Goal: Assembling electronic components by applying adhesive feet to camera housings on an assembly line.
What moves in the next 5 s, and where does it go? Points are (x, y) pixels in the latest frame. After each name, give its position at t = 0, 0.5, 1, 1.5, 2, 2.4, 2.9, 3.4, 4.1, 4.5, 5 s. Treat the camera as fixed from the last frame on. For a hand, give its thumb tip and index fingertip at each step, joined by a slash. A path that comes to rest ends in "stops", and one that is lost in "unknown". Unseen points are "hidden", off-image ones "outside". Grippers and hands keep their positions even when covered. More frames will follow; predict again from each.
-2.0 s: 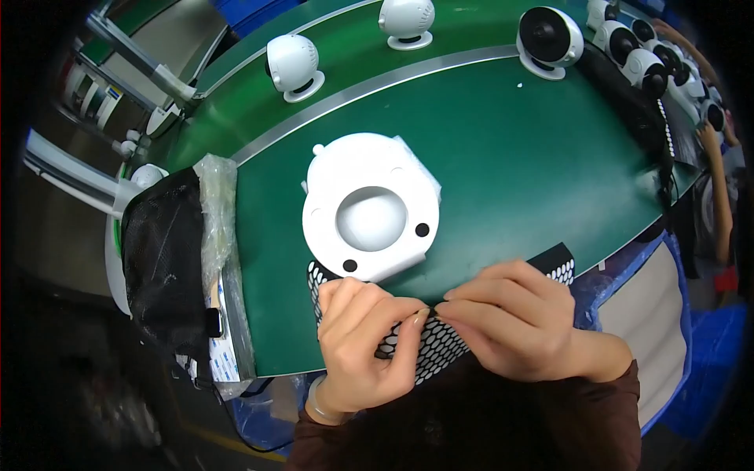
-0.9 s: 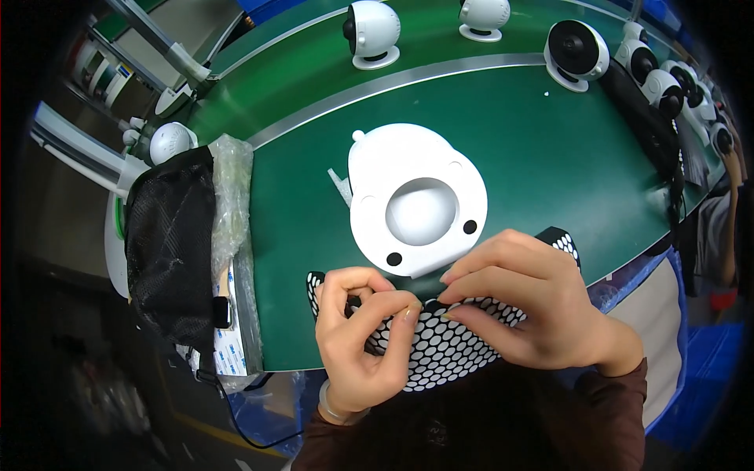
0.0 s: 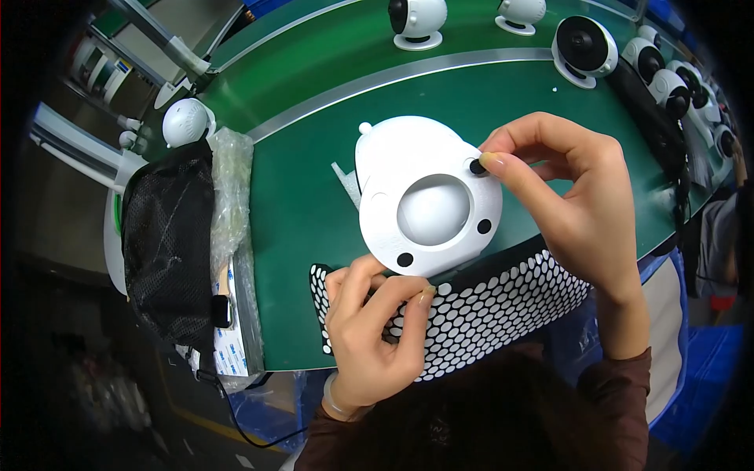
white round fan with black grille: (417, 19) (417, 19) (417, 19) (476, 8) (611, 120) (629, 99) stops
black and white sheet of adhesive feet: (464, 320) (459, 319) (469, 306) (469, 324) (476, 323) (477, 335) (460, 345) (463, 356) (444, 326) (442, 329) (439, 330)
small black adhesive foot: (478, 167) (471, 170) (461, 204) stops
small black adhesive foot: hidden hidden hidden hidden hidden hidden hidden (458, 326) (414, 237) (382, 209) (379, 209)
left hand: (420, 296)/(423, 288) (415, 300)/(418, 293) (423, 292)/(424, 284) (406, 329)/(405, 322) (414, 323)/(418, 317) (447, 332)/(452, 317) (435, 331)/(443, 319) (437, 327)/(440, 328) (414, 301)/(416, 294) (431, 298)/(429, 289) (430, 297)/(428, 291)
right hand: (492, 160)/(493, 156) (483, 162)/(488, 157) (494, 124)/(507, 112) (458, 5)/outside (619, 135)/(633, 92) (618, 147)/(640, 104) (485, 329)/(482, 310) (477, 327)/(482, 317) (457, 229)/(455, 217) (420, 195)/(415, 188) (417, 195)/(412, 190)

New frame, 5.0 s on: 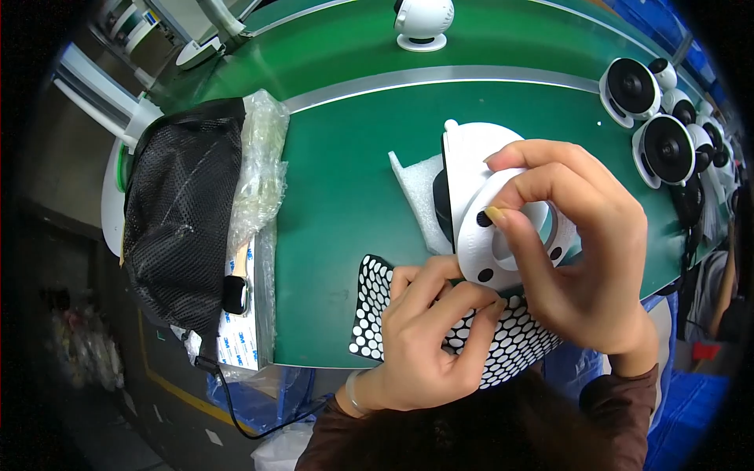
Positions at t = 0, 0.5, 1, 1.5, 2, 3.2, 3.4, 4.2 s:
white round fan with black grille: (423, 20) (423, 20) (423, 20) (423, 20) outside (642, 88) stops
black and white sheet of adhesive feet: (495, 343) (497, 344) (510, 327) (516, 329) (513, 336) (491, 348) (503, 356) (516, 382)
small black adhesive foot: (484, 218) (486, 220) (462, 234) stops
left hand: (487, 309)/(490, 303) (489, 310)/(489, 304) (482, 317)/(482, 310) (481, 328)/(484, 317) (481, 339)/(487, 334) (438, 355)/(443, 348) (462, 348)/(473, 341) (498, 354)/(503, 356)
right hand: (515, 209)/(515, 204) (513, 216)/(516, 214) (498, 9)/outside (507, 11)/(545, 7) (474, 37)/outside (593, 164)/(582, 120) (551, 350)/(557, 296) (540, 356)/(549, 347)

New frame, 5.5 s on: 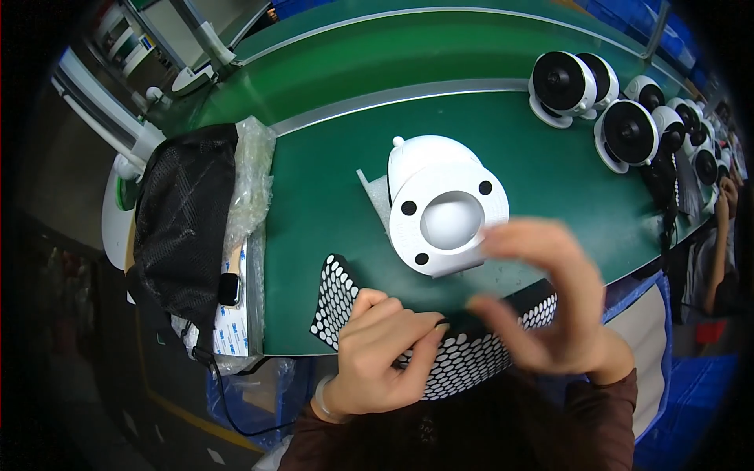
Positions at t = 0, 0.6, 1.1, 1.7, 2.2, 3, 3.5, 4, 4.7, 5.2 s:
white round fan with black grille: (447, 204) (396, 97) (351, 57) (427, 39) stops
black and white sheet of adhesive feet: (455, 359) (403, 331) (402, 320) (389, 322) (416, 360) (386, 174) (359, 155) (359, 155) hidden hidden
small black adhesive foot: (442, 323) (369, 294) (374, 306) (361, 277) (410, 301) (610, 257) (602, 362) (591, 405) stops
blue crate covered with a beige sheet: (636, 336) (636, 336) (636, 336) (636, 336) (636, 336) (636, 336) (626, 377) (620, 369) (624, 366) (622, 383)
left hand: (434, 330)/(438, 324) (368, 299)/(371, 300) (370, 305)/(373, 302) (361, 288)/(362, 274) (413, 315)/(408, 294) (340, 113)/(332, 108) (715, 345)/(718, 337) outside (595, 301)/(593, 294) (600, 281)/(591, 270)
right hand: (490, 295)/(493, 248) (369, 67)/(371, 53) (382, 71)/(375, 68) (360, 235)/(352, 223) (418, 300)/(422, 288) (606, 272)/(617, 264) (583, 408)/(579, 411) (585, 402)/(590, 406) (582, 403)/(594, 412) (584, 392)/(595, 405)

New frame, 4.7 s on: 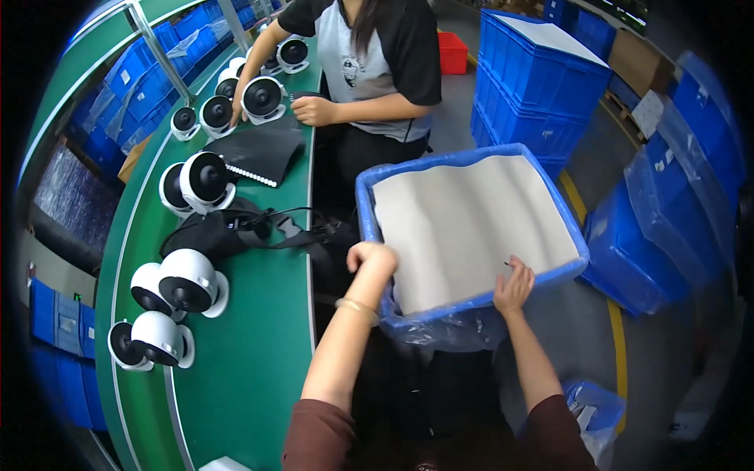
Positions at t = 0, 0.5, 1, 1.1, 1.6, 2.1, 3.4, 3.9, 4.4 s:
blue crate covered with a beige sheet: (469, 233) (502, 229) (500, 229) (502, 229) (506, 220) (513, 245) (545, 245) (532, 256) (539, 298)
left hand: (389, 270)/(383, 270) (371, 259)/(358, 268) (370, 258)/(359, 270) (371, 260)/(361, 272) (365, 263)/(356, 276) (319, 235)/(316, 255) (447, 214)/(425, 216) (453, 220)/(434, 236) (441, 271)/(414, 286)
right hand: (503, 276)/(516, 260) (489, 282)/(508, 266) (486, 279)/(502, 264) (486, 277)/(505, 265) (556, 226)/(570, 215) (554, 251)/(563, 244) (611, 293)/(629, 283) (604, 309)/(605, 312) (620, 337)/(621, 339)

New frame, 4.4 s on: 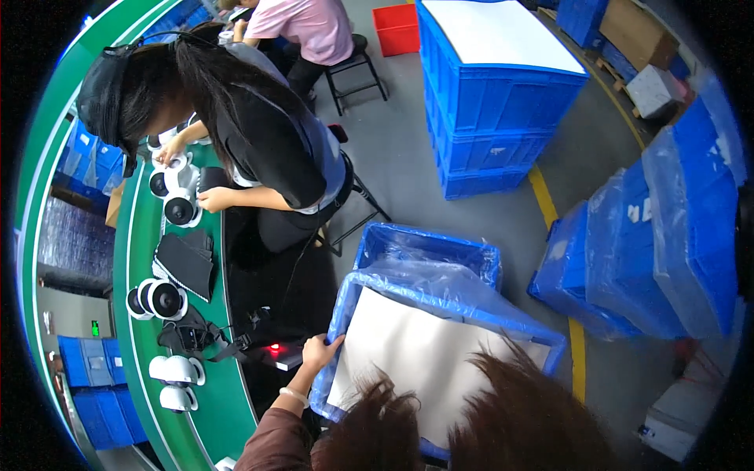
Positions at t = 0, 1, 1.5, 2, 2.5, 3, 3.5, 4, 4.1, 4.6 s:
blue crate covered with a beige sheet: (436, 363) (439, 369) (449, 370) (471, 378) (467, 378) (455, 379) (499, 413) (503, 410) (509, 402) (496, 356)
left hand: (345, 338)/(328, 345) (356, 334)/(341, 339) (365, 331)/(349, 336) (403, 334)/(383, 330) (396, 340)/(381, 336) (391, 343)/(374, 340) (470, 360)/(463, 352) (449, 349)/(439, 338) (432, 352)/(419, 346) (393, 337)/(379, 341)
right hand: (550, 378)/(552, 379) (533, 419)/(537, 420) (528, 421)/(531, 418) (533, 433)/(536, 430) (535, 423)/(538, 419) (524, 406)/(527, 401) (527, 424)/(531, 419) (542, 423)/(544, 418) (557, 413)/(558, 408) (556, 361)/(564, 352)

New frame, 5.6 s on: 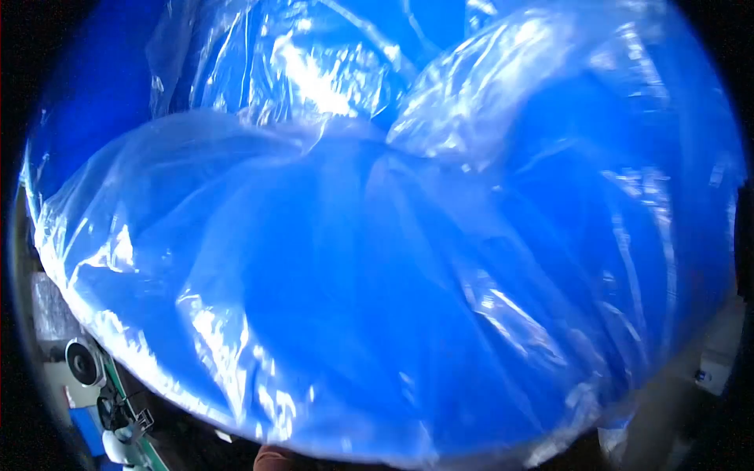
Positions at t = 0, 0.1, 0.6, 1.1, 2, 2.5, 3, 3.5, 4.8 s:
blue crate covered with a beige sheet: hidden hidden (406, 337) (375, 369) outside stops
empty blue crate with plastic liner: (377, 200) (377, 200) (377, 200) (377, 200) (377, 200) (347, 132) (349, 118) (320, 186) outside
black waist bag with buckle strap: (115, 412) (115, 412) (115, 412) (115, 412) (110, 385) stops
left hand: (294, 410)/(288, 406) (290, 415)/(285, 410) (324, 298)/(319, 295) (293, 351)/(289, 347) (150, 353)/(147, 340) (125, 399)/(123, 392) (151, 469)/(151, 468) outside unknown
right hand: (533, 314)/(542, 308) (527, 319)/(535, 313) (509, 337)/(518, 332) (496, 332)/(505, 327) (507, 378)/(535, 367) (346, 395)/(322, 376) (349, 287)/(330, 244) (411, 302)/(361, 259) (157, 438)/(157, 425)

